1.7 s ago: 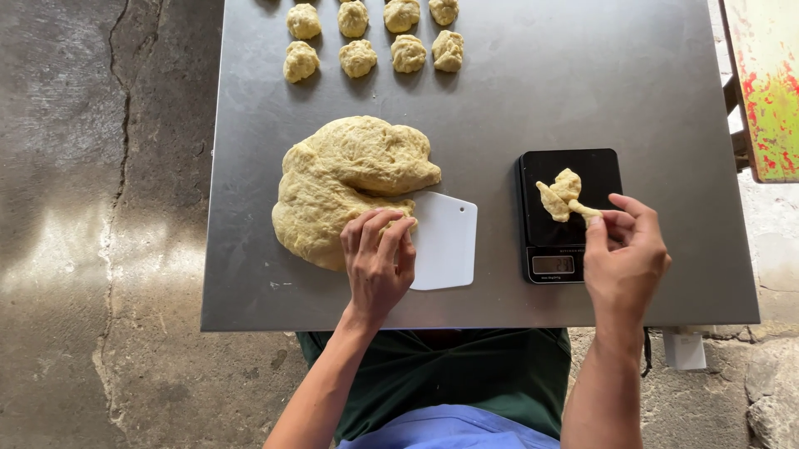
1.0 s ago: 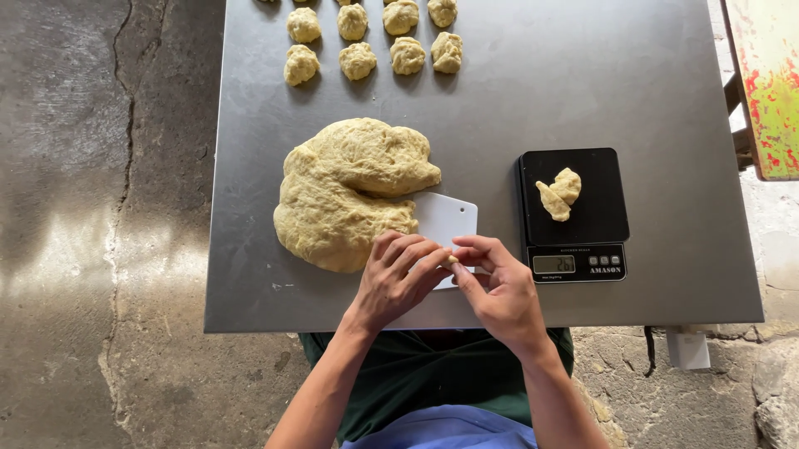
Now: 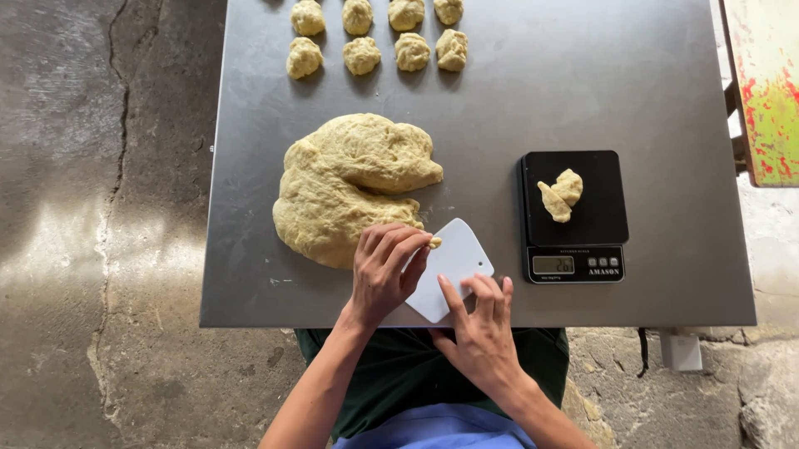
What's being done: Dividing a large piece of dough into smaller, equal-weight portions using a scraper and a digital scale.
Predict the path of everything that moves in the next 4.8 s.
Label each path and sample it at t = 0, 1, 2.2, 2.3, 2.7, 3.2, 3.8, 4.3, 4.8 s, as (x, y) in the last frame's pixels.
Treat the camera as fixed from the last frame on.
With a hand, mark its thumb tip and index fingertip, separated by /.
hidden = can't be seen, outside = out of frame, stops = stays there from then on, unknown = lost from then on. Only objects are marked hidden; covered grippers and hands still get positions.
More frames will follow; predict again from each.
white plastic dough scraper: (447, 268) (516, 271) (475, 268) (473, 267) (463, 251) (473, 238) (458, 257) stops
small scrap of dough: (434, 242) (457, 252) (450, 250) (449, 250) (449, 243) (448, 234) (439, 236) (448, 250) (517, 230)
left hand: (425, 245)/(430, 238) (452, 251)/(457, 237) (447, 248)/(445, 247) (447, 247)/(444, 247) (443, 246)/(443, 248) (444, 248)/(444, 249) (427, 240)/(439, 230) (440, 253)/(445, 245) (440, 255)/(446, 241)
right hand: (432, 325)/(443, 278) (521, 284)/(527, 259) (482, 268)/(484, 260) (479, 269)/(481, 258) (470, 254)/(474, 240) (479, 236)/(488, 227) (463, 250)/(496, 224) (444, 263)/(441, 239) (527, 237)/(526, 228)

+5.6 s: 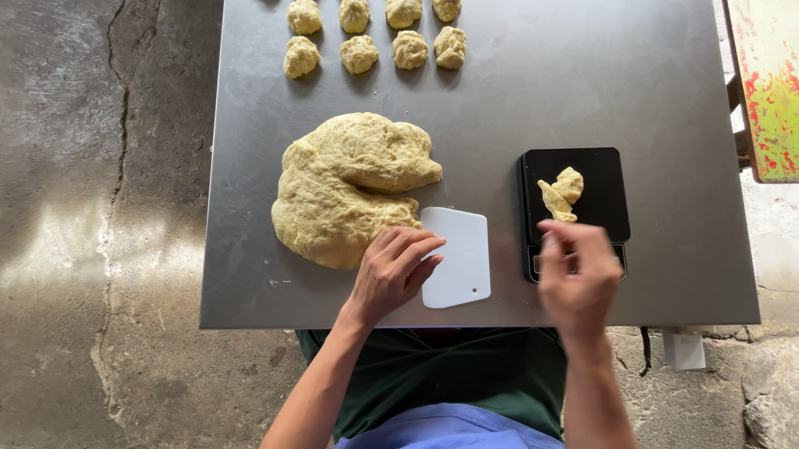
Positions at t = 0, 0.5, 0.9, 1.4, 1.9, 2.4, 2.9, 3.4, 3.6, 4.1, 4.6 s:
white plastic dough scraper: (454, 257) (454, 257) (454, 257) (454, 257) (454, 257) (454, 257) (453, 257) (446, 276) (432, 297) (532, 275) (497, 271)
small scrap of dough: (564, 217) (564, 217) (564, 217) (564, 217) (557, 221) (455, 263) (439, 246) (440, 240) (440, 237) (444, 237) (446, 253)
left hand: (440, 253)/(445, 240) (440, 252)/(448, 243) (439, 252)/(447, 244) (439, 252)/(446, 244) (439, 251)/(445, 243) (452, 267)/(452, 244) (428, 244)/(436, 230) (432, 243)/(430, 236) (431, 241)/(428, 237) (438, 244)/(438, 238) (440, 261)/(450, 240)
right hand: (555, 234)/(541, 225) (453, 271)/(447, 269) (455, 270)/(448, 268) (568, 229)/(590, 212) (558, 231)/(567, 228) (458, 271)/(469, 258) (418, 327)/(433, 270) (433, 326)/(436, 277) (475, 320)/(429, 304) (545, 279)/(537, 276) (503, 257)/(505, 257)

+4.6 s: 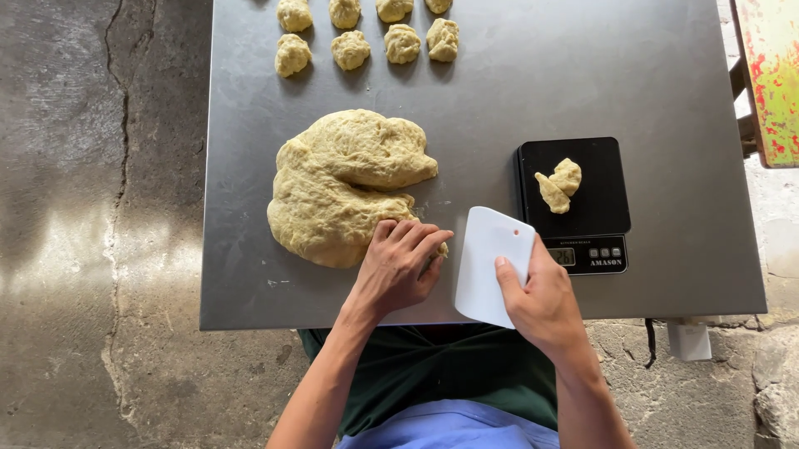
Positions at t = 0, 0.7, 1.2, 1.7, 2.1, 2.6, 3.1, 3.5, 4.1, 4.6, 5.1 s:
white plastic dough scraper: (494, 267) (469, 265) (458, 237) (479, 251) (443, 247) stops
small scrap of dough: (443, 249) hidden hidden (427, 227) (424, 228) (436, 233) (503, 219) (581, 203) stops
left hand: (437, 257)/(447, 236) (442, 250)/(441, 250) (439, 248)/(439, 254) (426, 236)/(431, 232) (416, 240)/(426, 222) (426, 264)/(431, 224) (424, 256)/(431, 222) (427, 259)/(431, 229) (427, 257)/(437, 227) stops
right hand: (500, 253)/(503, 252) (473, 251)/(477, 254) (467, 223)/(471, 218) (484, 235)/(491, 227) (446, 236)/(479, 257) (434, 249)/(440, 228) (510, 224)/(510, 218) (586, 206)/(589, 204) (481, 245)/(469, 236) (447, 256)/(440, 254) (448, 257)/(440, 253)

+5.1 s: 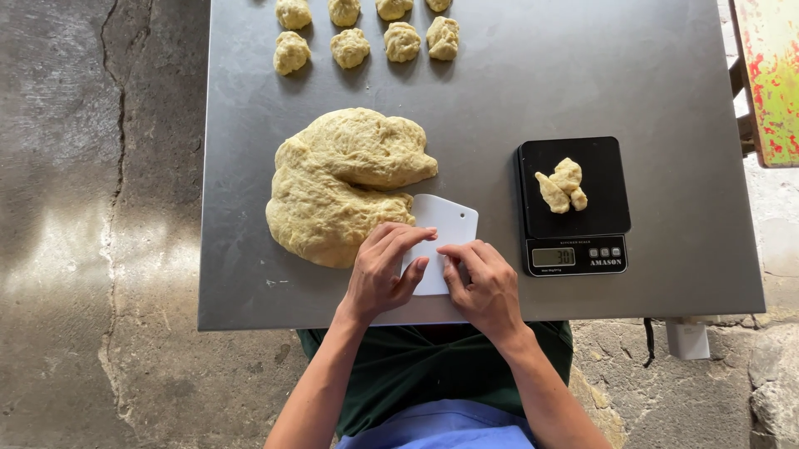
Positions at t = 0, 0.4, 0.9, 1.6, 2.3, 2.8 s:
right hand: (447, 256)/(439, 253) (448, 257)/(439, 254) (447, 258)/(439, 253) (446, 261)/(439, 257) (538, 209)/(581, 180) (550, 180)/(561, 166)

